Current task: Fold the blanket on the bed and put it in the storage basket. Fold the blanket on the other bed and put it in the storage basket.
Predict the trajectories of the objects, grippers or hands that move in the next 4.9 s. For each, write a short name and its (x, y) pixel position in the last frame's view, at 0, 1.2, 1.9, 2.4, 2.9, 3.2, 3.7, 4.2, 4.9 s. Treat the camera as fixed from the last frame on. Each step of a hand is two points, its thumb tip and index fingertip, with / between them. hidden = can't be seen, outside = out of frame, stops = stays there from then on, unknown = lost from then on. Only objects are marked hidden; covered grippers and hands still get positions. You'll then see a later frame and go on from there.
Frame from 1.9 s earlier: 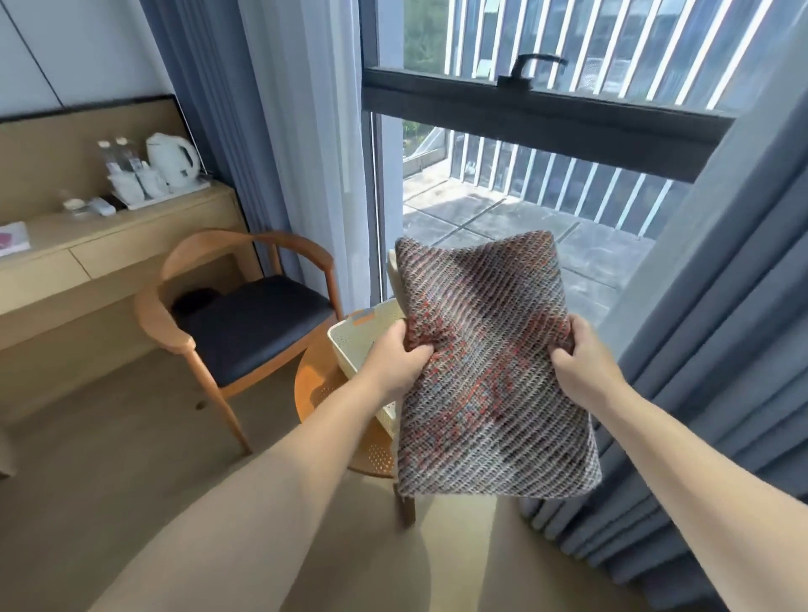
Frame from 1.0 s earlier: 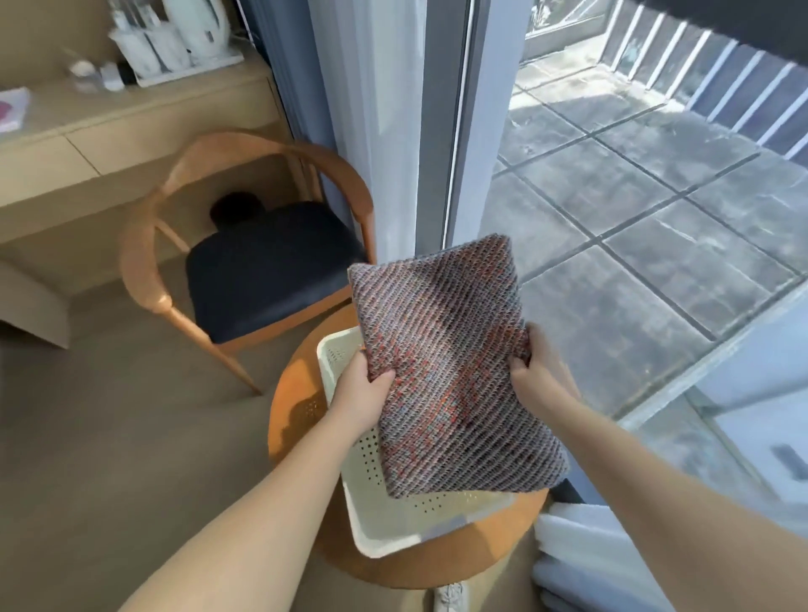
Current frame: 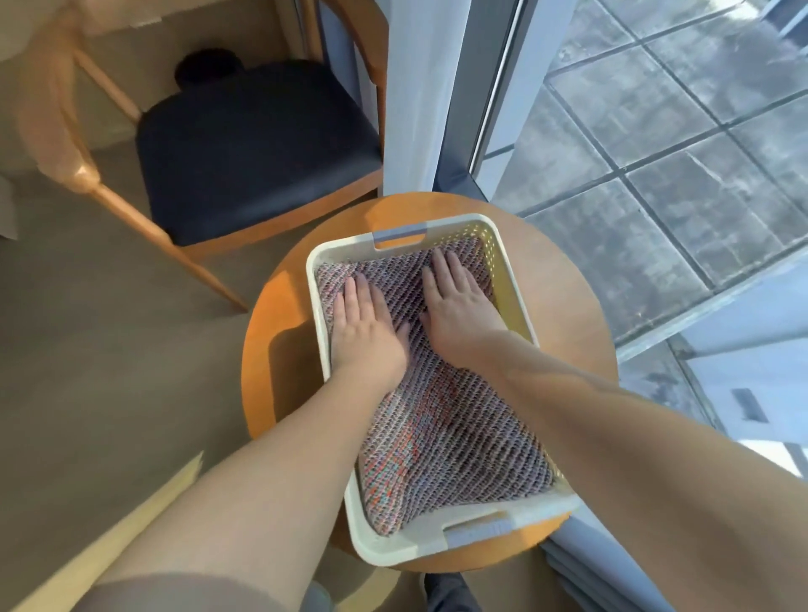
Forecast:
patterned knit blanket: (429, 391) (424, 366) (424, 366) hidden hidden hidden hidden hidden hidden
left hand: (406, 316)/(372, 277) (405, 374)/(365, 327) unknown
right hand: (425, 305)/(428, 260) (422, 384)/(433, 332) unknown

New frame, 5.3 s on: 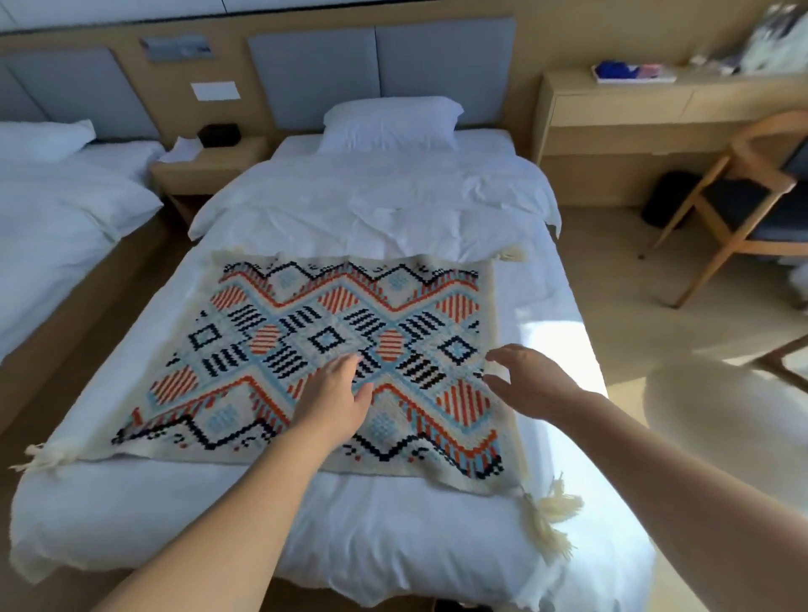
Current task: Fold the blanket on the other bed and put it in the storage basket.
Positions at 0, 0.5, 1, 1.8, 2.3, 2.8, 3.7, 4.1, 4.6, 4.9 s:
patterned knit blanket with tassels: (326, 347) (326, 347) (326, 347) (393, 346) (367, 350) (312, 366) (321, 396) (321, 404) (318, 395) (318, 395)
left hand: (371, 375)/(357, 347) (402, 313)/(391, 296) (421, 305)/(415, 287) (409, 264)/(401, 254) (384, 268)/(380, 274) (364, 302)/(358, 312) (356, 414)/(344, 427) (353, 460)/(350, 468) (300, 443)/(310, 429) (225, 433)/(236, 414)
right hand: (483, 374)/(484, 354) (464, 322)/(465, 318) (466, 304)/(464, 290) (491, 266)/(486, 270) (500, 272)/(495, 278) (507, 312)/(504, 320) (533, 427)/(519, 430) (519, 485)/(513, 483) (478, 460)/(467, 464) (413, 414)/(398, 427)

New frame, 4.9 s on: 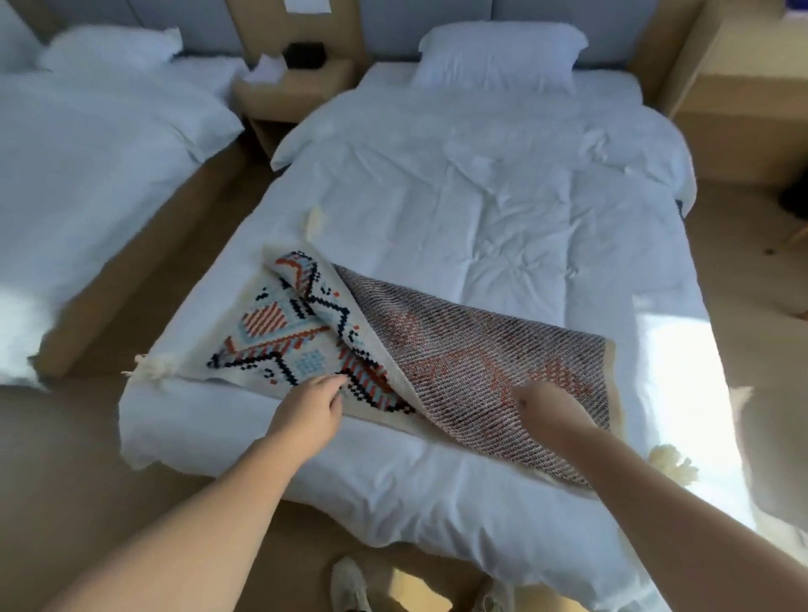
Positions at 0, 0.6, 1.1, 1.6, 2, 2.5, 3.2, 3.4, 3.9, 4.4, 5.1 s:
patterned knit blanket with tassels: (398, 360) (398, 360) (398, 360) (398, 360) (380, 348) (385, 351) (374, 349) (375, 355) (395, 362) stops
left hand: (341, 390)/(349, 371) (151, 345)/(169, 328) (160, 301)/(180, 291) (269, 260)/(281, 259) (306, 257)/(334, 244) (285, 268)/(284, 269) (193, 324)/(197, 327) (186, 348)/(190, 351) (212, 384)/(228, 362) (193, 382)/(217, 368) (393, 415)/(402, 388)
right hand: (541, 406)/(520, 416) (323, 371)/(312, 385) (313, 329)/(303, 339) (335, 302)/(330, 309) (350, 305)/(356, 300) (353, 324)/(348, 326) (307, 370)/(303, 373) (299, 387)/(298, 390) (319, 417)/(326, 390) (341, 410)/(346, 382) (452, 432)/(475, 411)

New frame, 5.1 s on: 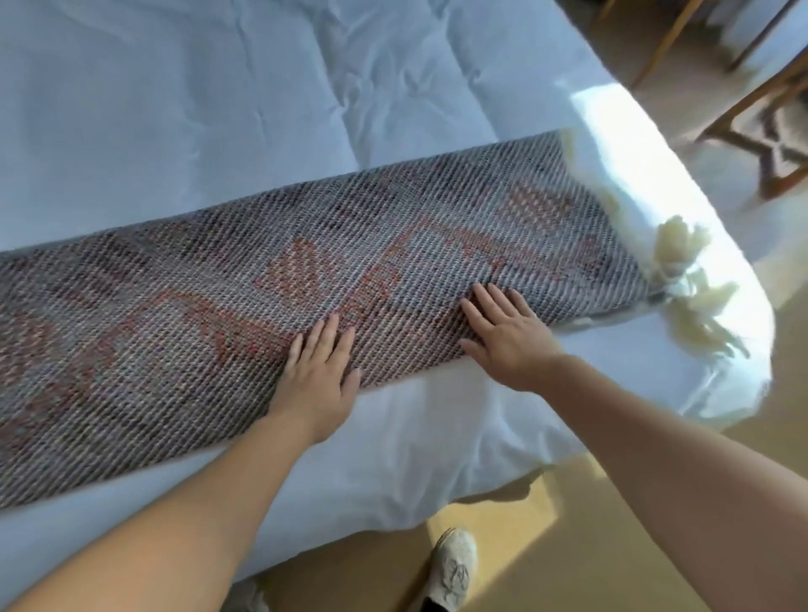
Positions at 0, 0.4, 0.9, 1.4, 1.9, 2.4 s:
patterned knit blanket with tassels: (303, 297) (303, 297) (303, 297) (303, 297) (338, 301) (335, 275)
left hand: (361, 363)/(349, 319) (442, 333)/(425, 291) (554, 288)/(545, 247) (637, 243)/(591, 217) (648, 265)/(626, 250) (672, 278)/(648, 253)
right hand: (457, 336)/(462, 294) (562, 309)/(578, 276) (597, 226)/(593, 199) (537, 174)/(524, 136) (555, 121)/(548, 127) (595, 46)/(580, 68)

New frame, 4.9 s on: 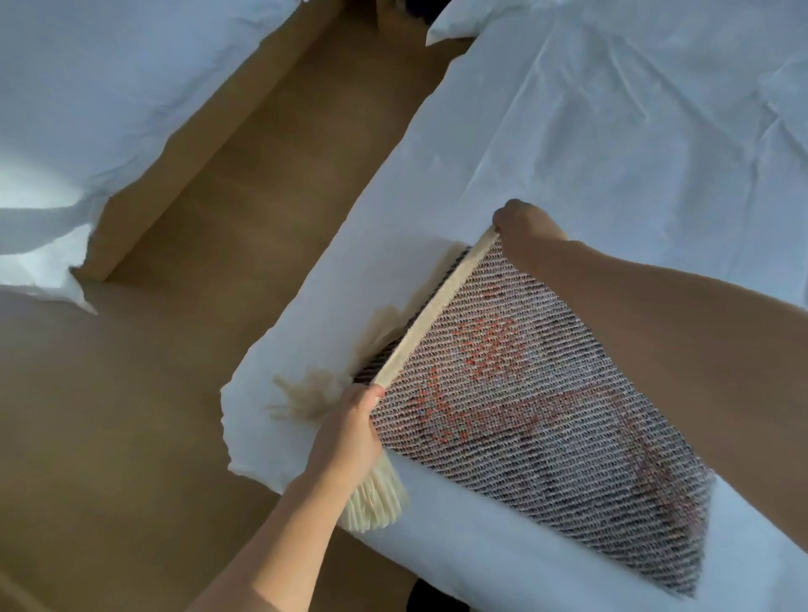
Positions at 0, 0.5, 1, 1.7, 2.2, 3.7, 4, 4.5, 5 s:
patterned knit blanket with tassels: (537, 410) (513, 406) (531, 396) (531, 396) (531, 396) (483, 377) (467, 373) (467, 368) (462, 366)
left hand: (363, 414)/(381, 383) (354, 407)/(367, 373) (486, 393)/(470, 354) (583, 443)/(572, 393) (632, 505)/(640, 453) (416, 403)/(440, 363) (381, 376)/(405, 340) (380, 370)/(394, 343) (473, 293)/(473, 257)
right hand: (520, 226)/(506, 226) (483, 243)/(469, 239) (508, 310)/(529, 277) (647, 445)/(675, 425) (680, 477)/(715, 459) (494, 248)/(490, 266) (459, 247)/(452, 263) (444, 247)/(452, 253) (528, 302)/(559, 283)

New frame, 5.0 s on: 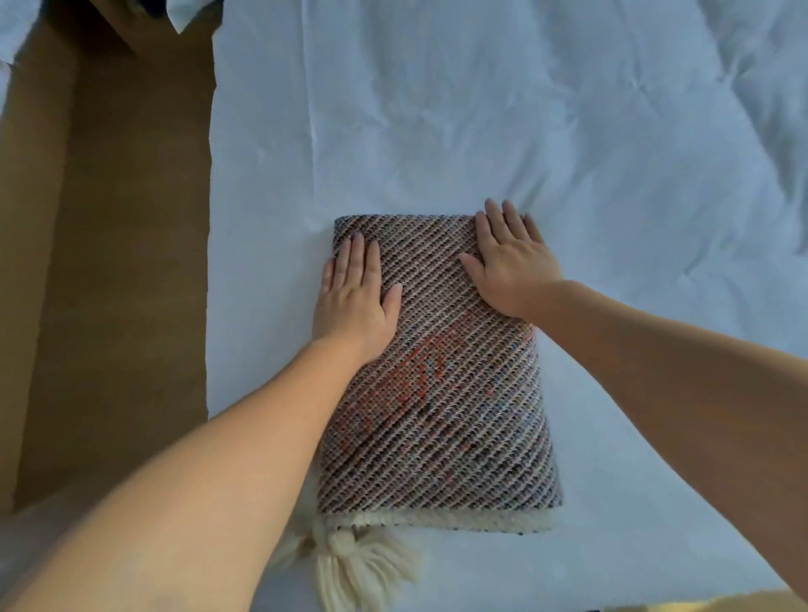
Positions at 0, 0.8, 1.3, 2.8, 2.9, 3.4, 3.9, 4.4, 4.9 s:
left hand: (394, 283)/(367, 241) (376, 356)/(323, 324) (377, 321)/(362, 315) unknown
right hand: (461, 252)/(480, 209) (485, 448)/(524, 397) (508, 323)/(521, 314) unknown

